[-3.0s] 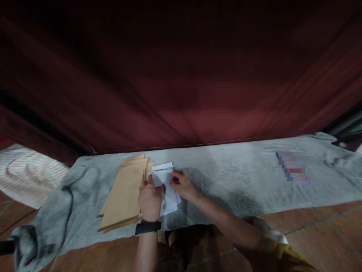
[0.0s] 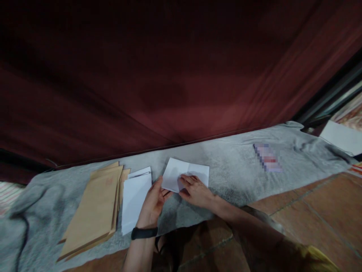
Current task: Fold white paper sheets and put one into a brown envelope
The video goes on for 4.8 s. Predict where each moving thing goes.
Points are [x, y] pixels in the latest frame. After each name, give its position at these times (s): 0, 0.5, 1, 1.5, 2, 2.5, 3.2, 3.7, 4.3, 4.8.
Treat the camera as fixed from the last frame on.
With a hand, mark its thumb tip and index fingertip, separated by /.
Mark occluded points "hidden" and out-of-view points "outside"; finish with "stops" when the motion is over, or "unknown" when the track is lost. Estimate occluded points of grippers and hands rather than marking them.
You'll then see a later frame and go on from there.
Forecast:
white paper sheet: [185, 176] [184, 180] [198, 165] [206, 187] stops
white paper sheet: [136, 202] [136, 202] [136, 202] [136, 202] [136, 202] [138, 200] [141, 198] [189, 180] stops
left hand: [166, 178]/[168, 179] [178, 183]/[170, 175] [165, 176]/[163, 174] [175, 204]/[181, 208] [166, 207]/[180, 201] unknown
right hand: [181, 193]/[177, 181] [190, 176]/[188, 181] [231, 145]/[229, 147] [236, 165]/[232, 167] [200, 194]/[193, 181] [197, 197]/[190, 185] [196, 195]/[188, 184] [192, 174]/[191, 161] [198, 169]/[190, 164] [192, 173]/[189, 164]

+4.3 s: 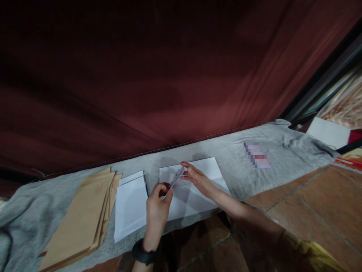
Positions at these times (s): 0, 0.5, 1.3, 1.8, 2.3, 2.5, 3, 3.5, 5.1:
white paper sheet: [176, 180] [175, 182] [178, 181] [179, 182] [182, 184] [180, 184] [177, 181] [177, 178] [192, 188]
left hand: [170, 190]/[168, 193] [171, 190]/[169, 193] [174, 189]/[172, 192] [172, 192]/[175, 191] [183, 191]/[178, 184] [183, 191]/[172, 179] [172, 187]/[166, 182] [159, 186]/[159, 189] [158, 193]/[161, 190]
right hand: [187, 170]/[181, 166] [182, 175]/[180, 166] [184, 174]/[180, 164] [189, 177]/[182, 170] [190, 176]/[189, 169] [189, 174]/[188, 170] [191, 168]/[190, 168] [198, 163]/[199, 162] [222, 165]/[216, 160]

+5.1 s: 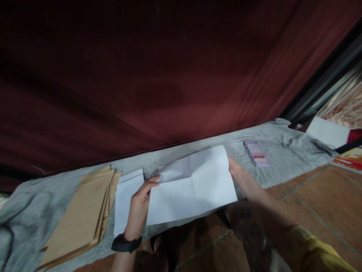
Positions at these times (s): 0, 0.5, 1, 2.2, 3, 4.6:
white paper sheet: [126, 202] [126, 202] [126, 202] [126, 202] hidden [191, 178]
left hand: [158, 190]/[160, 187] [156, 190]/[165, 186] [155, 194]/[166, 183] [179, 197]/[176, 184] unknown
right hand: [221, 163]/[215, 158] [216, 158]/[213, 159] [214, 162]/[210, 153] [186, 193]/[181, 180] unknown

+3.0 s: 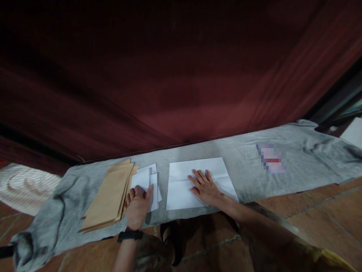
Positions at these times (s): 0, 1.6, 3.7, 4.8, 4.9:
white paper sheet: hidden [197, 173] [200, 182] stops

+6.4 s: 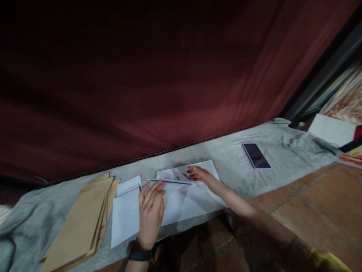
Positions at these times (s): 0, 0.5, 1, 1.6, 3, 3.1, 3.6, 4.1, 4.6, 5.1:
white paper sheet: [170, 182] [177, 177] [170, 174] [173, 198] [184, 192] [190, 191] stops
white paper sheet: [126, 215] [126, 215] [126, 215] [126, 215] [126, 215] [126, 215] [126, 215] [126, 215] [122, 211] [113, 215]
left hand: [162, 197]/[169, 194] [163, 196]/[170, 192] [146, 181]/[150, 175] [162, 191]/[165, 191] [155, 194]/[159, 190] [157, 195]/[162, 191] [162, 191]/[166, 191] [162, 199]/[170, 194] [144, 213]/[121, 208] [123, 217]/[128, 220]
right hand: [194, 169]/[187, 169] [189, 168]/[189, 173] [188, 169]/[184, 171] [185, 171]/[185, 167] [202, 215]/[202, 218] [203, 216]/[202, 217] [194, 195]/[188, 188] [191, 202]/[186, 192] stops

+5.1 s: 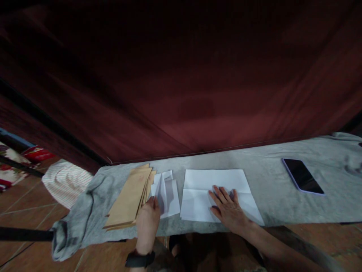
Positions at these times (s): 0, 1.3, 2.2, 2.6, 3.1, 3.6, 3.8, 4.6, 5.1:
white paper sheet: [159, 193] [186, 170] [214, 188] [214, 192] [214, 193] [215, 193] [214, 194] [216, 194] [218, 194]
left hand: [159, 199]/[161, 203] [159, 176]/[159, 176] [181, 202]/[188, 199] [184, 211]/[194, 209] [185, 208]/[194, 207] [181, 207]/[189, 196] [179, 198]/[183, 187] [191, 196]/[190, 188] [172, 206]/[164, 192]
right hand: [214, 205]/[209, 192] [225, 168]/[216, 166] [259, 208]/[245, 200] [259, 219]/[240, 207] [230, 201]/[222, 189] [217, 201]/[212, 187] [217, 201]/[212, 187] [237, 185]/[244, 171] [223, 193]/[223, 181]

